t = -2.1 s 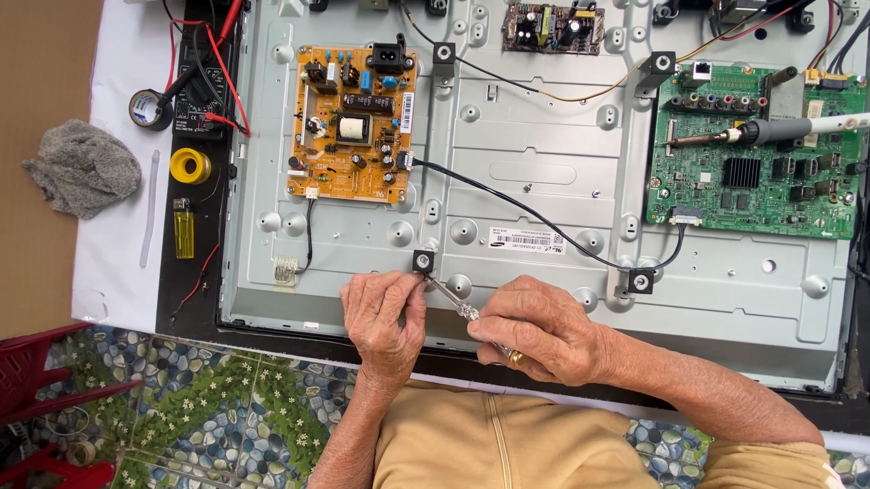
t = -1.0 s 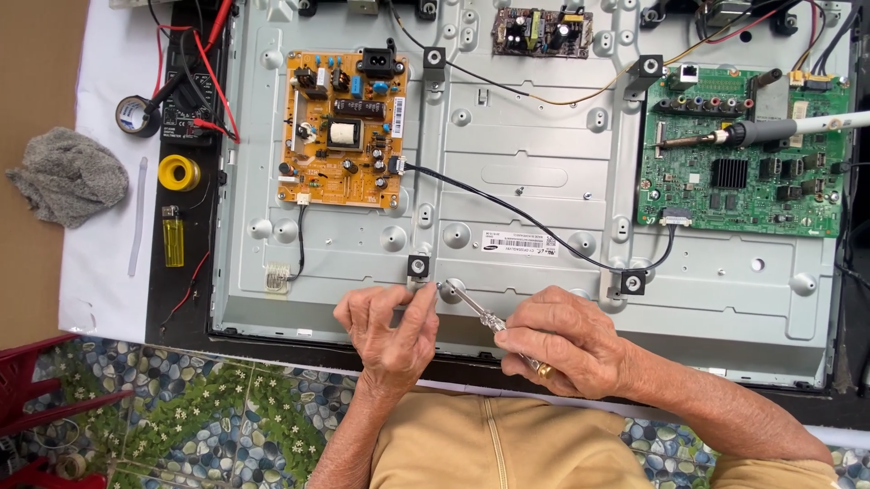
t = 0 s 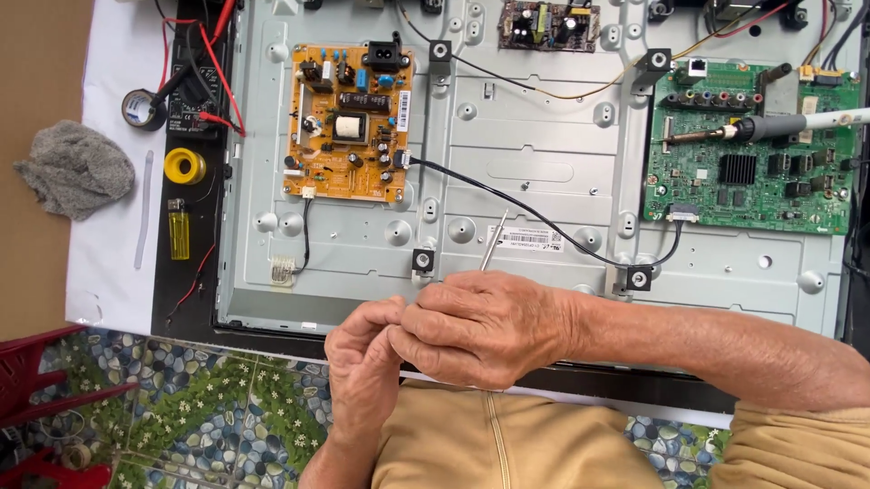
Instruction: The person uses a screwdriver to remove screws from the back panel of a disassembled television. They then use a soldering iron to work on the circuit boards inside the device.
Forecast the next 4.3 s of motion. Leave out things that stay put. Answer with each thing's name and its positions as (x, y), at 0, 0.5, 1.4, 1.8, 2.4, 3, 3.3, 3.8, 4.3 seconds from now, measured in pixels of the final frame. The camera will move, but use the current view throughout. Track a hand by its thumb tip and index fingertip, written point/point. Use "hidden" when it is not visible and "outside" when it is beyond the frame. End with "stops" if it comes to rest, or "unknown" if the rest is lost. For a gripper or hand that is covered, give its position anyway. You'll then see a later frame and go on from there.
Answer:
clear-handled tester screwdriver: (487, 258) (488, 218) (465, 217) (472, 215) (481, 214) (498, 215) (499, 216) (509, 220) (515, 220)
left hand: (395, 334)/(406, 315) (384, 305)/(388, 290) (407, 294)/(407, 282) (413, 295)/(416, 284) (415, 290)/(417, 285) (419, 279)/(414, 277) (421, 276)/(414, 278) (422, 274)/(414, 277) (421, 275)/(422, 277)
right hand: (416, 358)/(393, 330) (390, 297)/(407, 286) (409, 279)/(416, 278) (411, 271)/(422, 271) (415, 273)/(423, 269) (413, 273)/(419, 270) (412, 272)/(418, 270) (414, 269)/(422, 266) (426, 269)/(439, 271)

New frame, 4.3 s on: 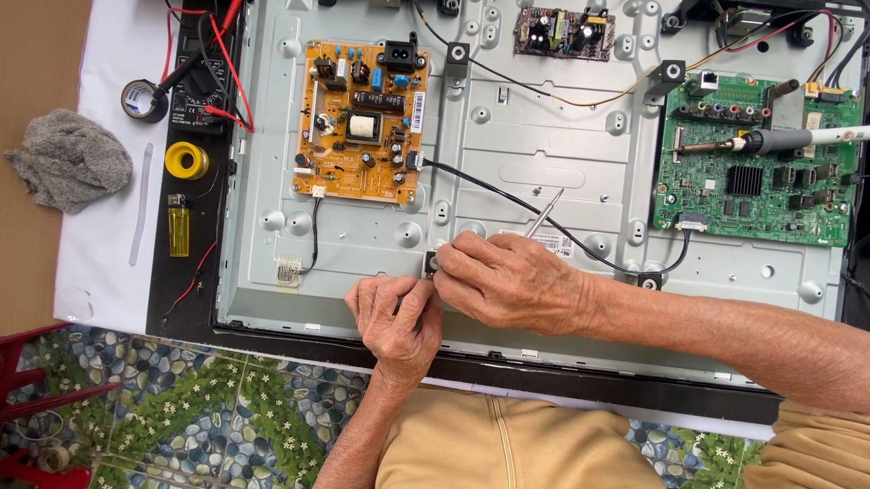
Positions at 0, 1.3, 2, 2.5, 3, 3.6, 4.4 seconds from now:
clear-handled tester screwdriver: (533, 228) (501, 311) (506, 317) (504, 317) (500, 313) (505, 303) (494, 289)
right hand: (443, 276)/(455, 277) (487, 347)/(480, 329) (497, 350)/(492, 333) (495, 354)/(490, 337) (487, 350)/(484, 331) (475, 323)/(480, 306) (470, 292)/(475, 285)

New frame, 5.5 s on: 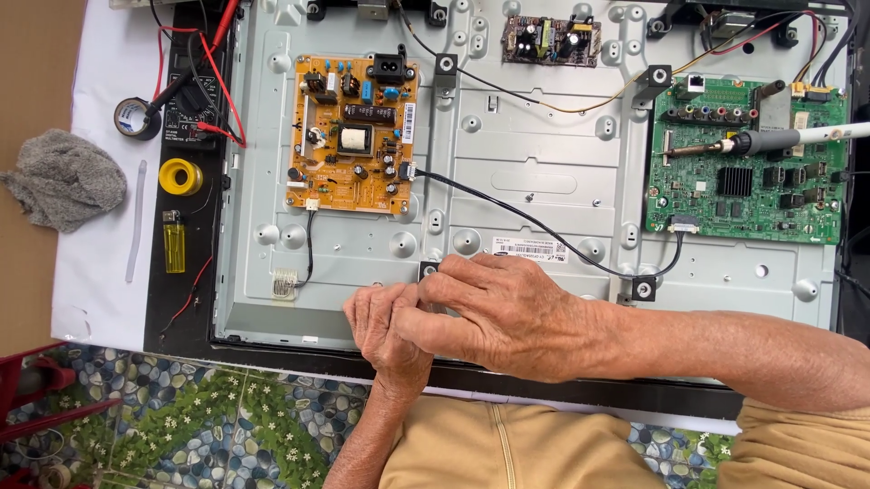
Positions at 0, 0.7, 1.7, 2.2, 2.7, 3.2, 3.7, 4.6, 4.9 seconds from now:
clear-handled tester screwdriver: hidden hidden (424, 360) (433, 306) (447, 296) (460, 287) hidden hidden hidden
left hand: (417, 299)/(420, 292) (418, 303)/(417, 298) (425, 310)/(425, 290) (412, 290)/(422, 289) (436, 283)/(425, 289) (441, 286)/(426, 288) (432, 285)/(427, 286) (422, 290)/(423, 297) (425, 291)/(420, 291)
right hand: (418, 316)/(395, 316) (429, 318)/(403, 318) (411, 363)/(407, 375) (431, 348)/(426, 349) (436, 314)/(425, 312) (435, 297)/(434, 282) (439, 306)/(423, 306) (432, 306)/(398, 306) (416, 321)/(393, 320)

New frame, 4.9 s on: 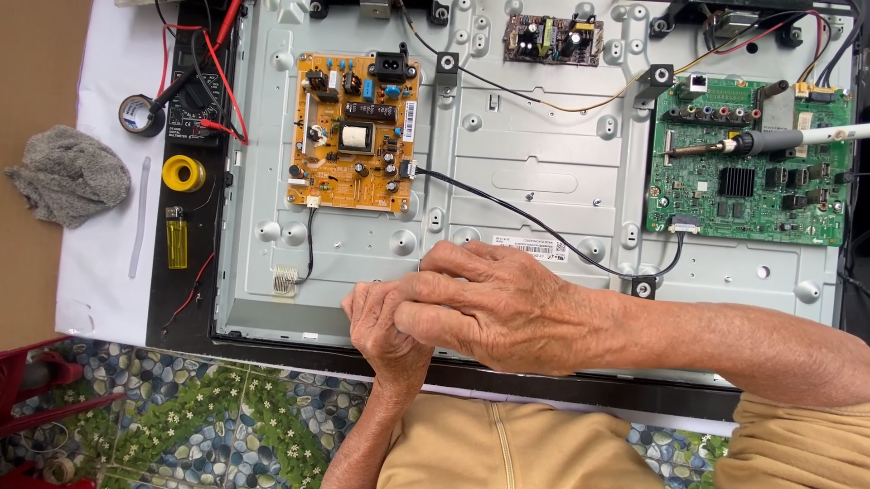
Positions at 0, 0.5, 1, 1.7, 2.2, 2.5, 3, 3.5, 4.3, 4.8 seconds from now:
left hand: (424, 287)/(419, 288) (412, 293)/(420, 287) (413, 293)/(421, 288) (411, 297)/(418, 294) (409, 293)/(415, 292) (409, 294)/(414, 293) (408, 295)/(412, 296) (423, 300)/(426, 303) stops
right hand: (413, 316)/(391, 315) (415, 330)/(388, 335) (391, 329)/(378, 329) (401, 311)/(402, 323) (398, 363)/(385, 362) (406, 350)/(389, 351) (404, 319)/(412, 329) (399, 340)/(395, 341) (424, 337)/(404, 338) (436, 311)/(398, 294)

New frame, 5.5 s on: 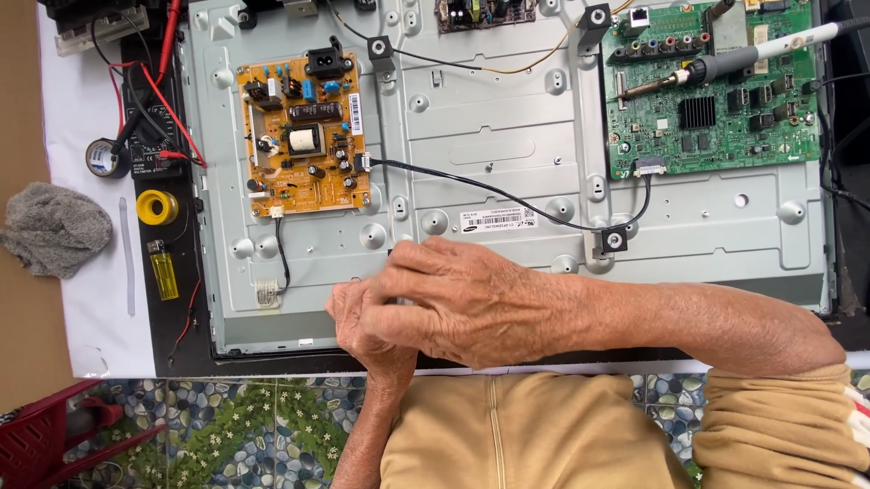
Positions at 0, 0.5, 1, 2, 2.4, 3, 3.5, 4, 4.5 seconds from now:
clear-handled tester screwdriver: hidden hidden hidden hidden (447, 315) (719, 277) (797, 285) (794, 271) outside
left hand: (414, 304)/(393, 286) (433, 300)/(387, 270) (427, 297)/(389, 269) (393, 283)/(381, 260) (405, 279)/(398, 276) (428, 291)/(420, 284) (582, 295)/(593, 283) (618, 239)/(640, 234) (614, 239)/(644, 232)
right hand: (383, 329)/(376, 324) (399, 309)/(401, 301) (389, 304)/(389, 290) (392, 307)/(388, 308) (442, 334)/(436, 317) (739, 295)/(781, 277) (842, 297)/outside (823, 283)/(863, 284) outside

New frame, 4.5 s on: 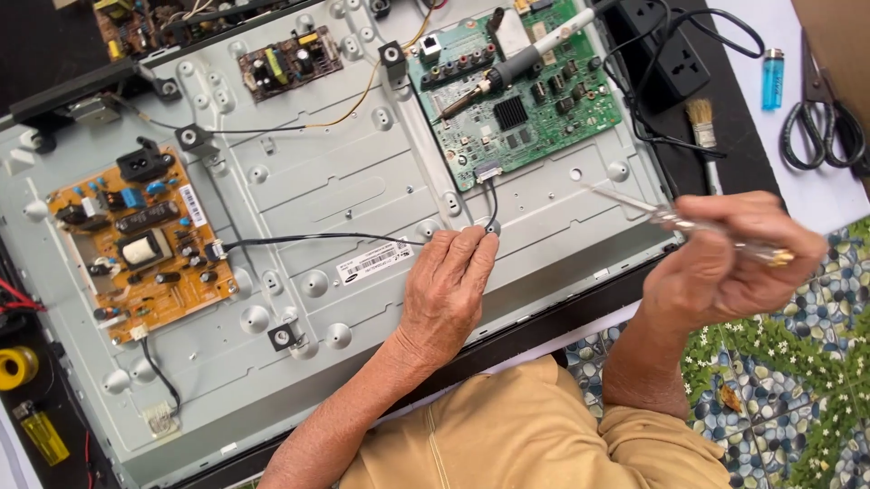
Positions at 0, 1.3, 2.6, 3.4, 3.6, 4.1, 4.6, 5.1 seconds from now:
clear-handled tester screwdriver: (682, 224) hidden (392, 201) (407, 242) (416, 243) (425, 231) (440, 205) (445, 166)
left hand: (467, 249)/(489, 236) (339, 340)/(331, 329) (400, 269)/(411, 256) (397, 229)/(403, 226) (399, 229)/(400, 226) (403, 228)/(408, 224) (412, 230)/(417, 197) (428, 208)/(432, 174)
right hand: (723, 229)/(746, 231) (513, 144)/(505, 151) (416, 177)/(406, 186) (393, 231)/(400, 239) (394, 223)/(393, 233) (398, 222)/(401, 223) (415, 196)/(419, 189) (435, 163)/(436, 157)

